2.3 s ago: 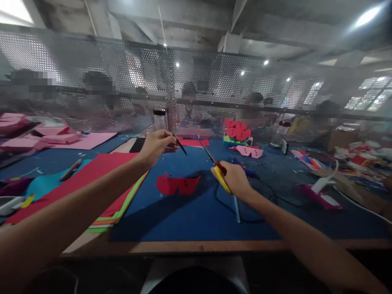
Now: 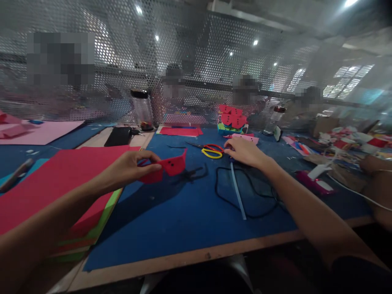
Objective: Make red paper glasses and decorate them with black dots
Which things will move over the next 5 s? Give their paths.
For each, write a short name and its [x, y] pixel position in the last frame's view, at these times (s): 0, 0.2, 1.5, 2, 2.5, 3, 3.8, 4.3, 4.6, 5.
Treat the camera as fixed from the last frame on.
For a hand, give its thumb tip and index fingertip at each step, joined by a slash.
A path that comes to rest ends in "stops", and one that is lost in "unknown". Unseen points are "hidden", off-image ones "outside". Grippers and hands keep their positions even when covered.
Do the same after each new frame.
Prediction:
red and yellow scissors: [208, 149] [208, 149] [208, 149] [208, 149] [208, 149] [205, 150] [214, 145] [213, 153] [204, 162] [220, 164]
red paper glasses: [164, 167] [157, 157] [159, 158] [153, 156] stops
thin black paper strip: [194, 171] [194, 171] [194, 171] [194, 171] [184, 169] [180, 163] [171, 153] [195, 170] [196, 175] [180, 163]
left hand: [163, 165]/[162, 167] [158, 157]/[156, 157] [165, 160]/[168, 156] [176, 170]/[180, 167] [180, 174]/[183, 172] [177, 165]/[178, 166] [173, 160]/[175, 163] [195, 175]/[195, 177] [197, 176]/[195, 178] [184, 166]/[184, 166]
right hand: [225, 151]/[225, 149] [236, 158]/[237, 155] [195, 168]/[194, 169] [194, 171]/[194, 170] [192, 173]/[194, 172] [202, 148]/[202, 147] [212, 150]/[216, 148] [201, 162]/[205, 163] [198, 172]/[198, 167] [217, 170]/[220, 167]

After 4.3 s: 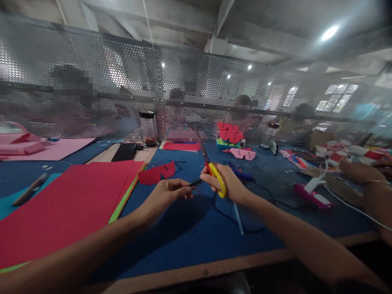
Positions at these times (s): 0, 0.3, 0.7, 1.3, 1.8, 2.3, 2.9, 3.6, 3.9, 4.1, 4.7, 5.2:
red and yellow scissors: [210, 167] [202, 176] [217, 178] [210, 188] stops
thin black paper strip: [194, 184] [194, 188] [183, 177] [177, 173] stops
left hand: [194, 189]/[194, 190] [196, 189]/[194, 192] [184, 180]/[184, 180] [179, 175]/[177, 175] [180, 176]/[180, 175] [180, 176]/[180, 176] [179, 177]/[180, 176] [180, 177]/[180, 177] [180, 177]/[180, 175] [180, 176]/[179, 176] stops
right hand: [199, 176]/[203, 177] [196, 186]/[197, 181] [215, 184]/[218, 181] [211, 194]/[217, 191] [210, 195]/[216, 194] [210, 194]/[217, 194] [211, 193]/[217, 194] [212, 194]/[217, 195] [212, 192]/[215, 191] stops

